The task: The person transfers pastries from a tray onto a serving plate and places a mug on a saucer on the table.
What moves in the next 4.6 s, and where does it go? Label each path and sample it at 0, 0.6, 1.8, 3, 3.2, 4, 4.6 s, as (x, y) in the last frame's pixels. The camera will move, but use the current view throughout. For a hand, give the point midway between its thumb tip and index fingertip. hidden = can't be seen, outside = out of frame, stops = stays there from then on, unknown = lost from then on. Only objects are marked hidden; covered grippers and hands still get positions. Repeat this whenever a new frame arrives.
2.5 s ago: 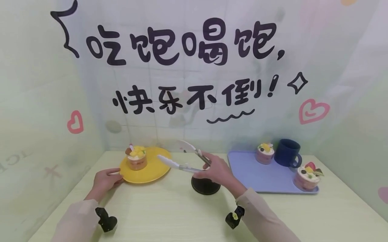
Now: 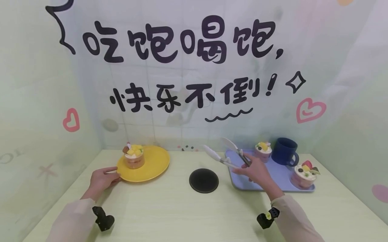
metal tongs with white tips: (232, 157) (239, 158) (254, 158) (270, 157) (272, 158) (279, 159) (276, 163)
right hand: (232, 160) (239, 161) (255, 162) (271, 161) (273, 161) (279, 164) (276, 167)

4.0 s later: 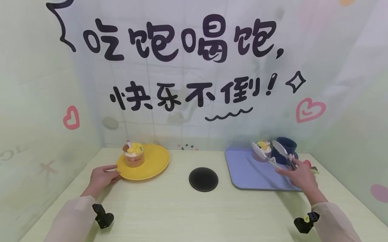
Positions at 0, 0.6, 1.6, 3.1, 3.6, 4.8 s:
metal tongs with white tips: (278, 159) (276, 162) (272, 164) stops
right hand: (278, 164) (275, 166) (270, 168) stops

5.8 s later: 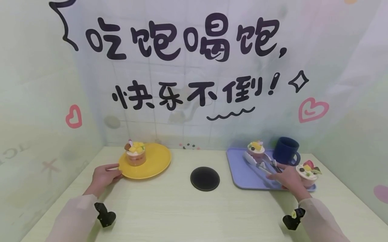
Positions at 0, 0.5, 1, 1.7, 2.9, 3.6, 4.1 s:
metal tongs with white tips: (267, 164) (266, 164) (263, 162) (258, 162) (247, 160) (240, 159) (235, 159)
pink cupcake with mango and blueberry topping: (256, 151) (254, 150) (251, 149) (245, 147) (233, 146) (227, 145) (222, 145)
right hand: (266, 170) (265, 170) (263, 169) (256, 167) (246, 165) (240, 164) (235, 164)

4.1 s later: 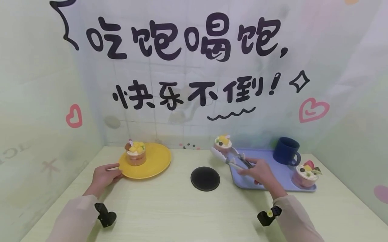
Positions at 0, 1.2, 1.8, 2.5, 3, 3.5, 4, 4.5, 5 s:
metal tongs with white tips: (235, 159) (227, 158) (222, 158) (216, 157) (212, 157) (207, 157) (202, 158) (197, 160) (191, 162)
pink cupcake with mango and blueberry topping: (222, 145) (214, 144) (209, 144) (203, 144) (199, 144) (194, 144) (188, 146) (183, 147) (176, 149)
right hand: (236, 164) (228, 162) (223, 162) (217, 162) (214, 161) (209, 161) (203, 162) (198, 163) (192, 165)

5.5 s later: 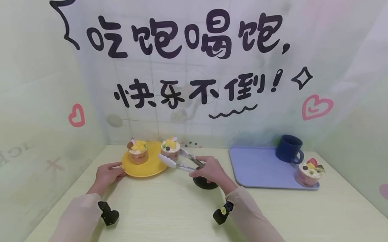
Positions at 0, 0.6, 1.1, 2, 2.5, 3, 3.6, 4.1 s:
metal tongs with white tips: (185, 163) (173, 166) (168, 167) (164, 169) (163, 169) (162, 169) (164, 170) (167, 170)
pink cupcake with mango and blueberry topping: (170, 150) (159, 154) (153, 157) (149, 160) stops
right hand: (186, 165) (176, 168) (170, 169) (165, 172) (163, 172) (163, 173) (164, 173) (167, 173)

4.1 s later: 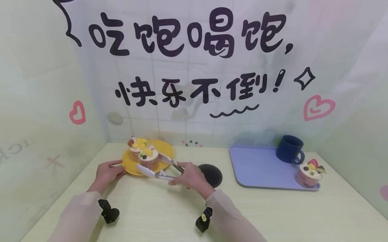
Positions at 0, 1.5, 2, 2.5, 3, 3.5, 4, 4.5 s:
metal tongs with white tips: (167, 169) (181, 169) (191, 166) (201, 165) (214, 166) (223, 164) (231, 165) (241, 165)
right hand: (167, 172) (182, 171) (192, 168) (203, 168) (216, 168) (225, 167) (234, 167) (242, 168)

